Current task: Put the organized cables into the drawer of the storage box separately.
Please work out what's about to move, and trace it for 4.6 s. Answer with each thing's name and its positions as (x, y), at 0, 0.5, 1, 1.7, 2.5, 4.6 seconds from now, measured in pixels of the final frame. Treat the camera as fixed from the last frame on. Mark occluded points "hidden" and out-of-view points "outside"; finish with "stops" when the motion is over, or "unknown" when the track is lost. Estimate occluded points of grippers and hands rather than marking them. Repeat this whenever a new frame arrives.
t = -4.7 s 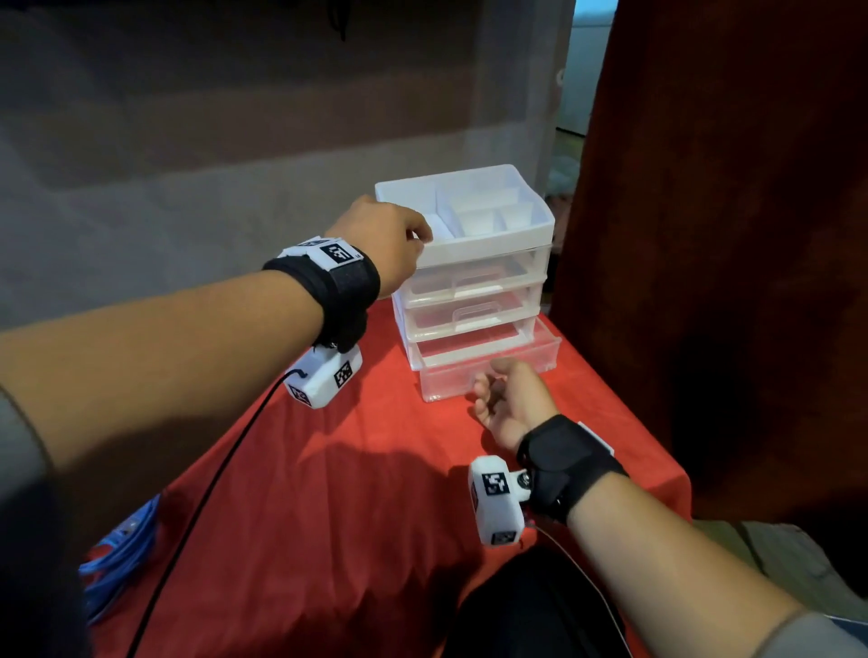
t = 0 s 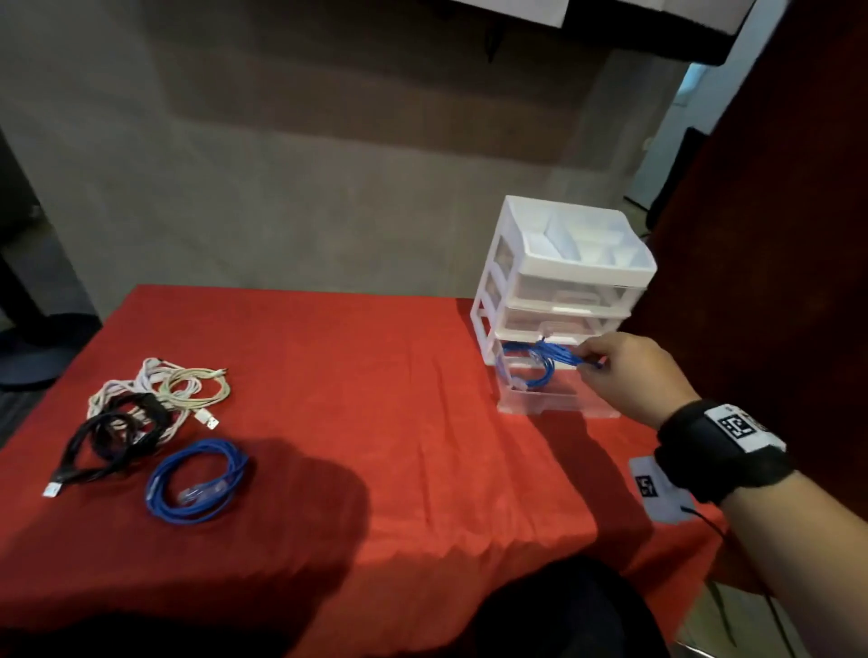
coiled blue cable: (197, 482) (197, 482) (197, 482) (197, 482) hidden (552, 375)

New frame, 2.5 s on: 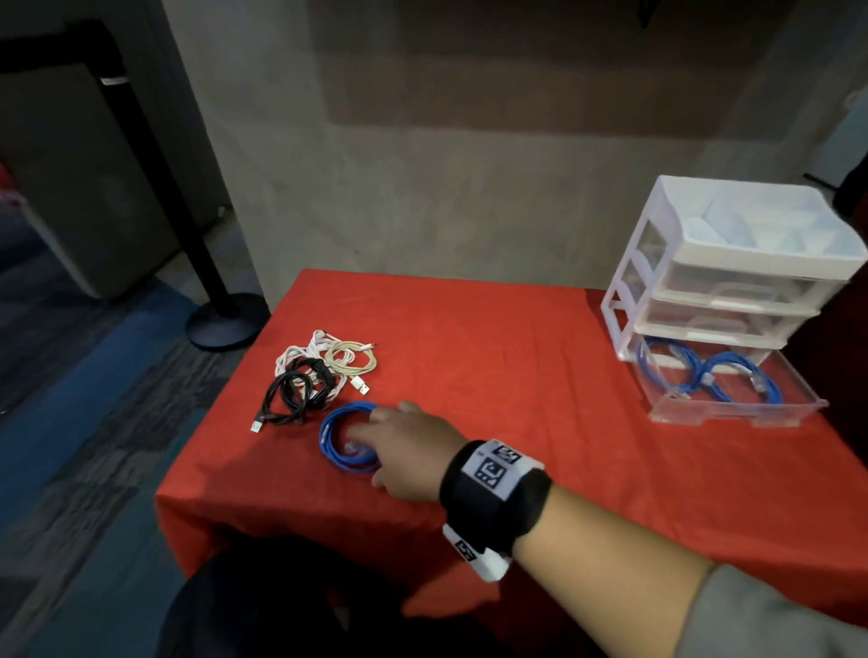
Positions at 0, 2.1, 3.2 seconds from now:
clear plastic drawer: (726, 389) (726, 389) (722, 353)

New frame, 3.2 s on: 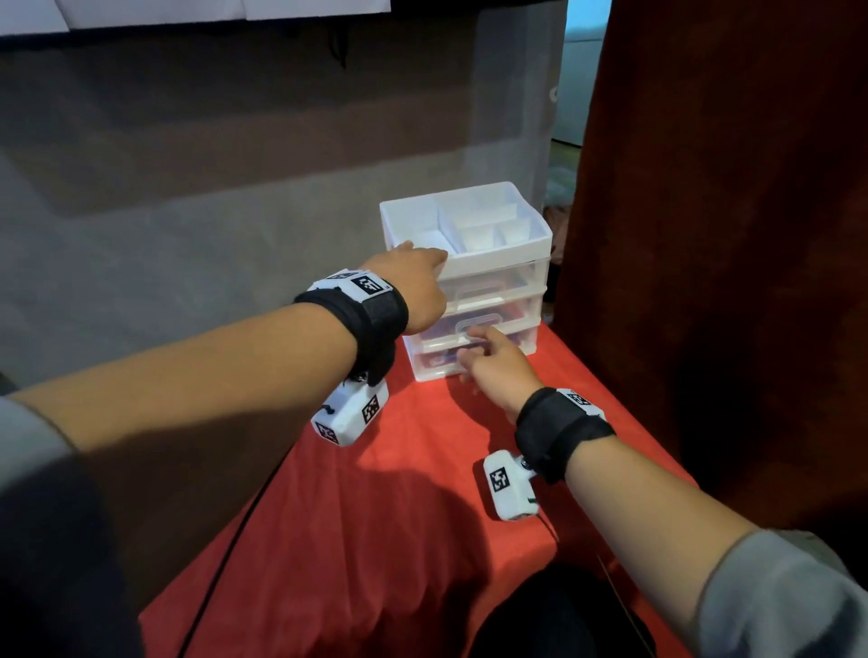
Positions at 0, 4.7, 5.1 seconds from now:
clear plastic drawer: (468, 357) hidden (438, 366)

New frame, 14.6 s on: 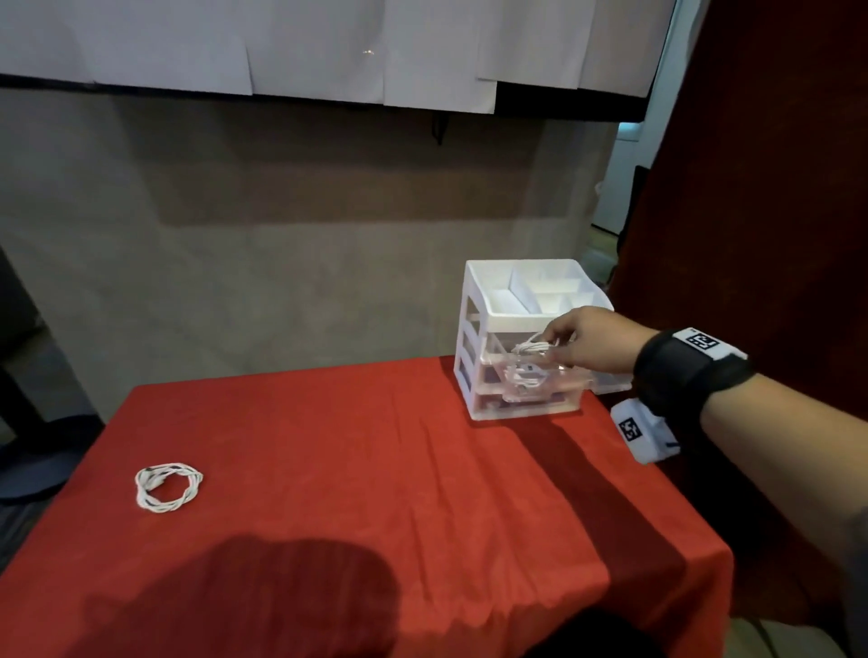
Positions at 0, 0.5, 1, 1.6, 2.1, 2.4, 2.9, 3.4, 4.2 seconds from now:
clear plastic drawer: (553, 372) (553, 372) (553, 372) (553, 372) (553, 372) (553, 372) (553, 372) (554, 362) (555, 347)
coiled white cable: (168, 486) (168, 486) (168, 486) hidden hidden hidden hidden (552, 355) hidden

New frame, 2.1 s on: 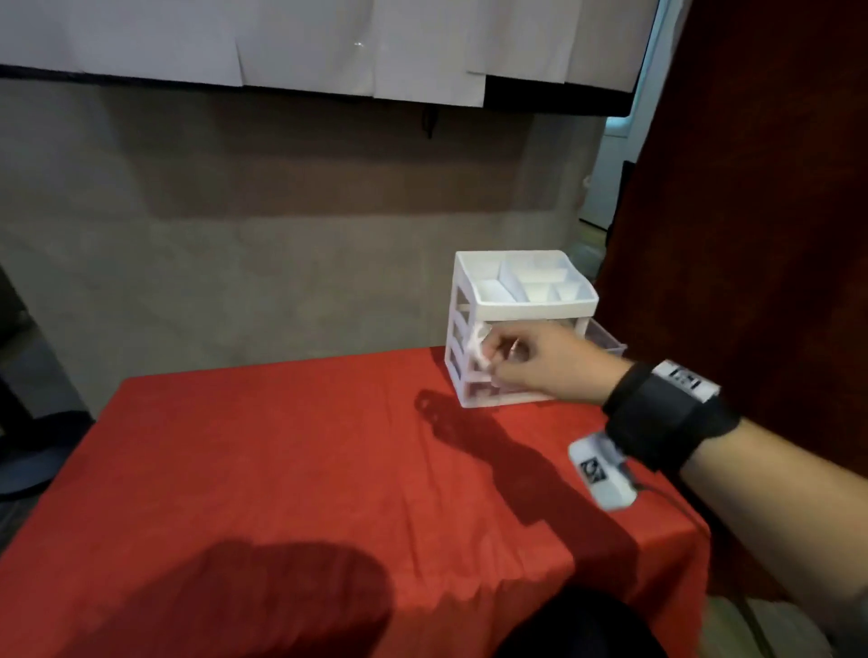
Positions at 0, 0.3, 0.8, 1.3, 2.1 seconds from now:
clear plastic drawer: (576, 342) (576, 342) (576, 342) (563, 339) (543, 335)

